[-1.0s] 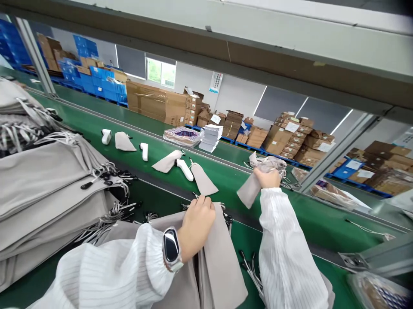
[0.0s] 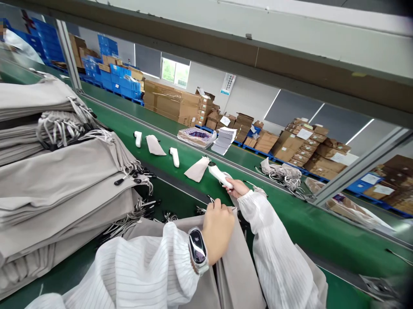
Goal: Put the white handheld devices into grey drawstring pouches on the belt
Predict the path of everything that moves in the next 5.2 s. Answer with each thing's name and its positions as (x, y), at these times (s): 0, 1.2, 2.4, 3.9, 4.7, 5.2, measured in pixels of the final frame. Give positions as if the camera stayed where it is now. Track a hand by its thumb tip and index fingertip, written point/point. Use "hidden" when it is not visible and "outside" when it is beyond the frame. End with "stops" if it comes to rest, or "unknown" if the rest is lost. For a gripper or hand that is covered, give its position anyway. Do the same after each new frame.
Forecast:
grey drawstring pouch: (236, 262) (242, 234) (333, 233) stops
grey drawstring pouch: hidden (247, 279) (247, 279) (239, 234) (254, 202) (263, 205)
left hand: (225, 219)/(227, 217) (244, 195)/(230, 210) (222, 220)/(231, 217) (238, 185)/(236, 189) (251, 195)/(252, 202) (243, 201)/(239, 205)
right hand: (224, 177)/(223, 182) (260, 166)/(255, 177) (221, 183)/(224, 171) (244, 172)/(236, 187) (243, 184)/(242, 174) (245, 179)/(233, 178)

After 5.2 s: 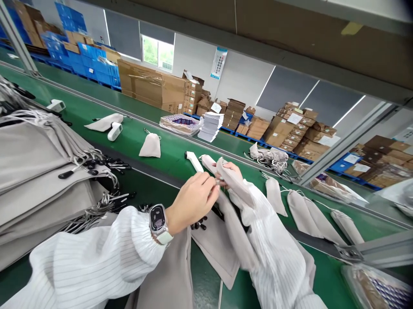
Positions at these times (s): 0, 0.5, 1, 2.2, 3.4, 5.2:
grey drawstring pouch: (235, 189) (245, 184) (337, 218) stops
white handheld device: (194, 161) (194, 161) (206, 166) hidden hidden hidden
grey drawstring pouch: (223, 250) (223, 250) (219, 252) (210, 239) (248, 174) (291, 203)
right hand: (226, 164)/(214, 164) (246, 170)/(255, 162) (208, 171)/(210, 165) (214, 157)/(208, 179) (254, 151)/(246, 145) (225, 150)/(223, 158)

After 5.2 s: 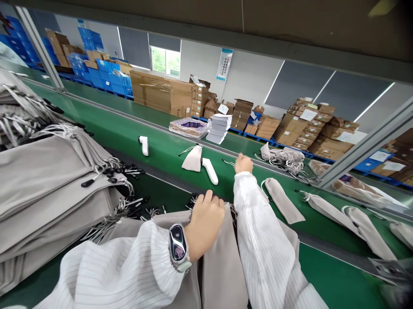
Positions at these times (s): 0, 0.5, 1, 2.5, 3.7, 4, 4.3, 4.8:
white handheld device: (210, 171) (221, 165) (236, 148) hidden hidden hidden hidden hidden
grey drawstring pouch: (224, 266) (222, 263) (224, 225) hidden (302, 213) stops
white handheld device: (144, 145) (144, 145) (144, 145) (144, 145) (211, 143) (216, 171) (214, 167) (206, 177)
left hand: (211, 214)/(218, 212) (220, 215)/(219, 218) (221, 175)/(216, 179) (217, 211)/(217, 209) (209, 212)/(216, 211) (210, 215)/(217, 214) (208, 216)/(216, 215) (213, 222)/(220, 219)
right hand: (234, 152)/(232, 160) (217, 162)/(223, 149) (241, 137)/(232, 139) (250, 178)/(258, 169) (214, 160)/(216, 154) (216, 162)/(222, 146) (210, 168)/(215, 160) (199, 181)/(202, 174)

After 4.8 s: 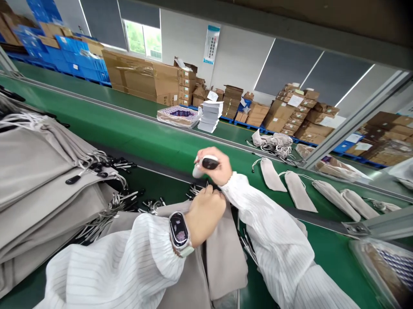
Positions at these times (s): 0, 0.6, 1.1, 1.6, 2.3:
white handheld device: (205, 165) (267, 146) (234, 158) (202, 174) (265, 150)
grey drawstring pouch: (225, 253) (234, 237) (230, 250) (226, 262) (239, 231)
left hand: (212, 208)/(219, 205) (227, 185)/(220, 192) (227, 205)/(225, 207) (224, 214)/(225, 216) (231, 177)/(225, 186)
right hand: (196, 170)/(199, 163) (249, 138)/(256, 129) (218, 157)/(220, 149) (194, 175)/(191, 172) (241, 148)/(240, 142)

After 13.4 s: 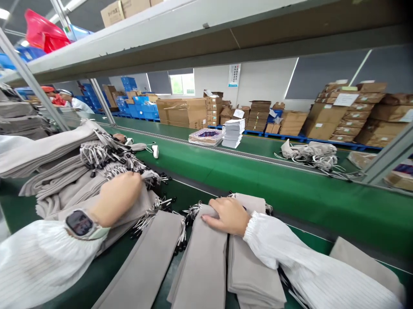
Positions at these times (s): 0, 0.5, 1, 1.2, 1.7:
grey drawstring pouch: (126, 215) (226, 222) (237, 233) (238, 232) (288, 227)
left hand: (144, 185)/(143, 189) (252, 211)/(249, 216) unknown
right hand: (206, 216)/(212, 210) (239, 178)/(232, 172) (253, 187)/(252, 184) (244, 200)/(240, 190) (264, 168)/(256, 162)

